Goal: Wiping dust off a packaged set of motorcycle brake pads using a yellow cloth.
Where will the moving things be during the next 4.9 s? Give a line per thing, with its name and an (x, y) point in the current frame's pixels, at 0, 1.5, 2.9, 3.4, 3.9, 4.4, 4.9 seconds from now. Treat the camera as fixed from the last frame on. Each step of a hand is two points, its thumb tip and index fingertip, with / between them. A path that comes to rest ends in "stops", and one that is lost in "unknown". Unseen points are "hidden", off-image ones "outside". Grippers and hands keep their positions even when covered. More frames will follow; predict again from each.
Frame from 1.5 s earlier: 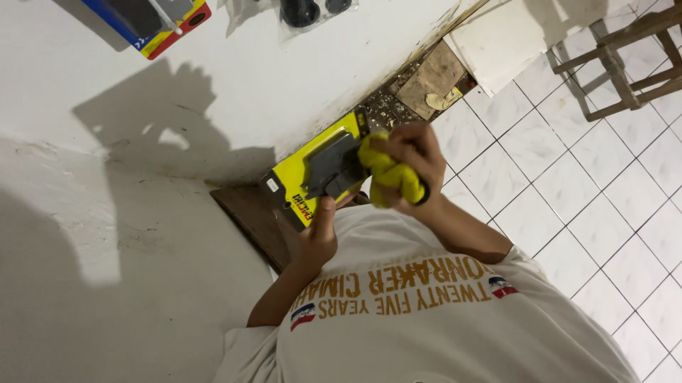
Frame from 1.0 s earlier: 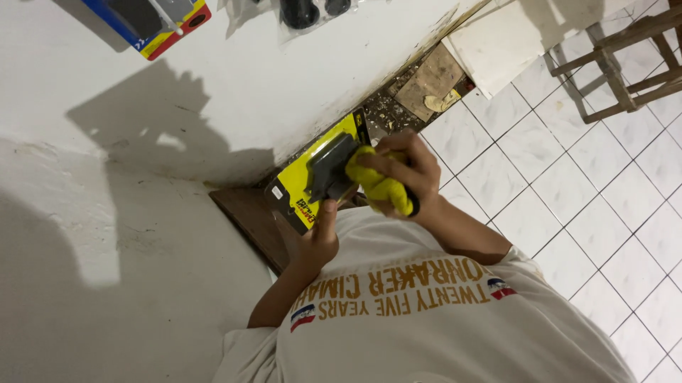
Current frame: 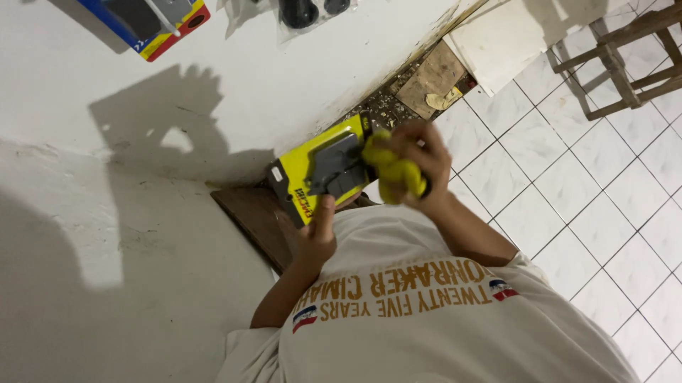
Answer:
EMCIBI brake pad package: (324, 170) (331, 185) (363, 162) (349, 212) (356, 166) (350, 176) (345, 187)
yellow cloth: (394, 170) (426, 158) (363, 212) (368, 193) (363, 211) (372, 212) (378, 200)
left hand: (329, 212)/(329, 199) (312, 200)/(308, 188) (335, 204)/(368, 187) (340, 206)/(361, 177) (336, 218)/(362, 192) (326, 209)/(344, 168) (330, 215)/(350, 162)
right hand: (389, 187)/(386, 144) (417, 162)/(406, 144) (348, 207)/(347, 194) (351, 188)/(358, 167) (351, 216)/(351, 196) (361, 215)/(354, 196) (365, 210)/(358, 175)

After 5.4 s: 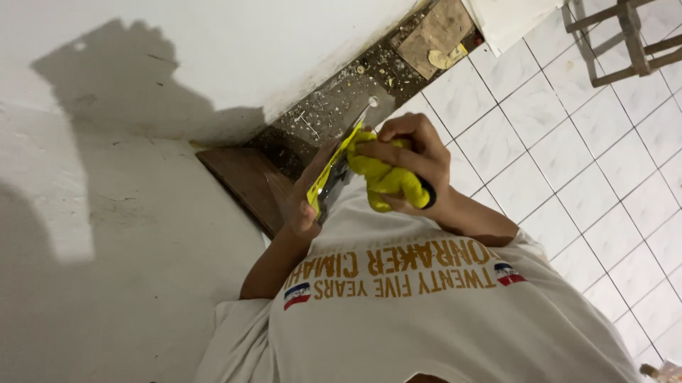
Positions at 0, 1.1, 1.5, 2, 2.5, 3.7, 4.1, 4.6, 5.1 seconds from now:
EMCIBI brake pad package: (337, 167) (345, 171) (338, 163) (343, 170) (336, 163) (339, 160) (344, 141) (349, 155) (338, 177)
yellow cloth: (388, 177) (398, 170) (379, 186) (400, 150) (394, 164) (364, 149) (344, 176) (347, 173) (359, 160)
left hand: (306, 205)/(332, 144) (311, 200)/(333, 160) (313, 193)/(340, 153) (310, 192)/(325, 171) (296, 190)/(316, 162) (351, 177)/(350, 143) (336, 171)/(326, 132) (358, 192)/(335, 143) (314, 150)/(347, 133)
right hand: (370, 186)/(367, 145) (394, 192)/(384, 140) (361, 187)/(360, 159) (387, 153)/(387, 115) (386, 178)/(376, 134) (359, 157)/(351, 119) (336, 183)/(340, 163) (337, 181)/(344, 155) (338, 166)/(344, 135)

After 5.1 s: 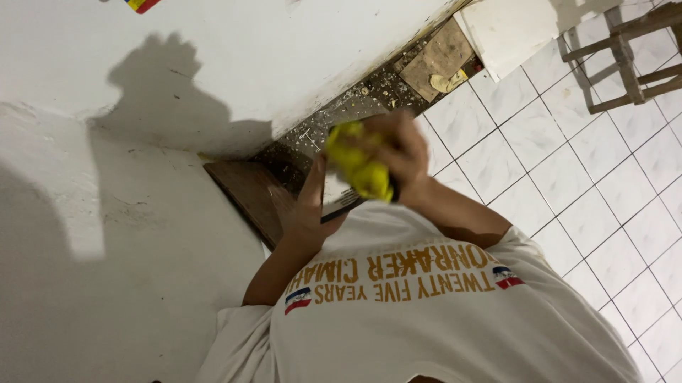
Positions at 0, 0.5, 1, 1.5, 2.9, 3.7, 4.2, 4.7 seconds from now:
EMCIBI brake pad package: (339, 183) (336, 167) (334, 158) (329, 168) (305, 153) (289, 153) (280, 150) (295, 157)
yellow cloth: (359, 165) (355, 172) (349, 199) (358, 175) (364, 195) (352, 204) (360, 177) (372, 158)
left hand: (317, 156)/(348, 141) (322, 176)/(351, 143) (315, 167)/(340, 137) (308, 163)/(334, 154) (263, 157)/(303, 117) (261, 183)/(254, 122) (263, 190)/(266, 126) (278, 198)/(281, 138)
right hand: (340, 171)/(346, 141) (342, 173)/(343, 156) (336, 196)/(336, 182) (345, 184)/(349, 158) (353, 200)/(348, 175) (350, 201)/(341, 179) (349, 191)/(348, 164) (356, 172)/(360, 140)

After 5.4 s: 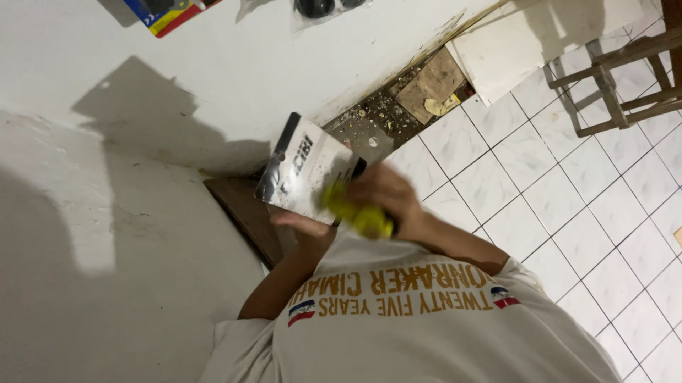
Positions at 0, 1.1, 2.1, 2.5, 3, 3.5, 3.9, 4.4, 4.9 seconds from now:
EMCIBI brake pad package: (311, 170) (326, 171) (339, 163) (341, 160) (349, 163) (358, 156) (353, 166) (339, 186) (328, 171)
yellow cloth: (359, 211) (368, 189) (360, 213) (355, 210) (350, 222) (374, 201) (358, 217) (383, 166) (362, 193)
left hand: (267, 211)/(296, 161) (288, 209)/(321, 149) (341, 203)/(343, 181) (335, 206)/(324, 185) (332, 202)/(346, 184) (336, 200)/(354, 163) (335, 202)/(350, 166) (319, 209)/(341, 195) (331, 208)/(317, 187)
right hand: (356, 222)/(351, 195) (360, 204)/(362, 177) (360, 225)/(357, 193) (346, 218)/(344, 186) (341, 226)/(337, 196) (366, 225)/(355, 171) (347, 228)/(343, 191) (365, 182)/(370, 140) (353, 207)/(356, 176)

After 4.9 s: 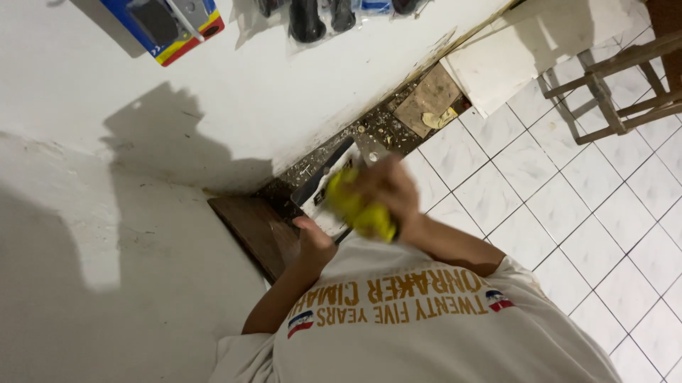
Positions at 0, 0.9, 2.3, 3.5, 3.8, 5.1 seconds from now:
EMCIBI brake pad package: (328, 185) (334, 204) (330, 189) (342, 182) (340, 203) (341, 199)
yellow cloth: (359, 205) (375, 200) (373, 177) (347, 235) (365, 191) (378, 182)
left hand: (332, 221)/(318, 201) (325, 238)/(341, 184) (310, 211)/(321, 189) (345, 219)/(336, 182) (347, 217)/(342, 188) (339, 211)/(338, 185)
right hand: (351, 219)/(353, 189) (369, 222)/(357, 177) (373, 189)/(365, 145) (339, 240)/(330, 219) (358, 209)/(352, 176) (363, 195)/(364, 168)

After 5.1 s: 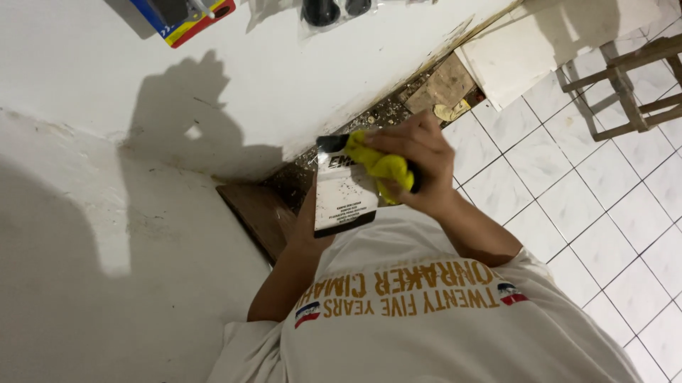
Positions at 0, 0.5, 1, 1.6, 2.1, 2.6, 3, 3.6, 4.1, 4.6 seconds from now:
EMCIBI brake pad package: (345, 185) (342, 183) (336, 190) (326, 176) (323, 170) (327, 170) (335, 174) (332, 170) (337, 174) (343, 179)
yellow cloth: (382, 166) (389, 170) (400, 175) (390, 191) (383, 199) (385, 194) (384, 173) (369, 224) (376, 223) (380, 199)
left hand: (342, 197)/(342, 171) (331, 203)/(334, 173) (324, 195)/(331, 165) (293, 183)/(318, 163) (292, 181)/(312, 160) (313, 184)/(317, 166) (338, 199)/(320, 170) (352, 205)/(343, 171) (351, 204)/(344, 175) (342, 197)/(353, 185)
right hand: (366, 180)/(368, 151) (378, 182)/(374, 160) (396, 193)/(386, 157) (389, 208)/(380, 178) (382, 218)/(371, 183) (381, 211)/(372, 178) (378, 186)/(372, 156) (363, 230)/(353, 210) (374, 233)/(357, 212) (371, 212)/(360, 191)

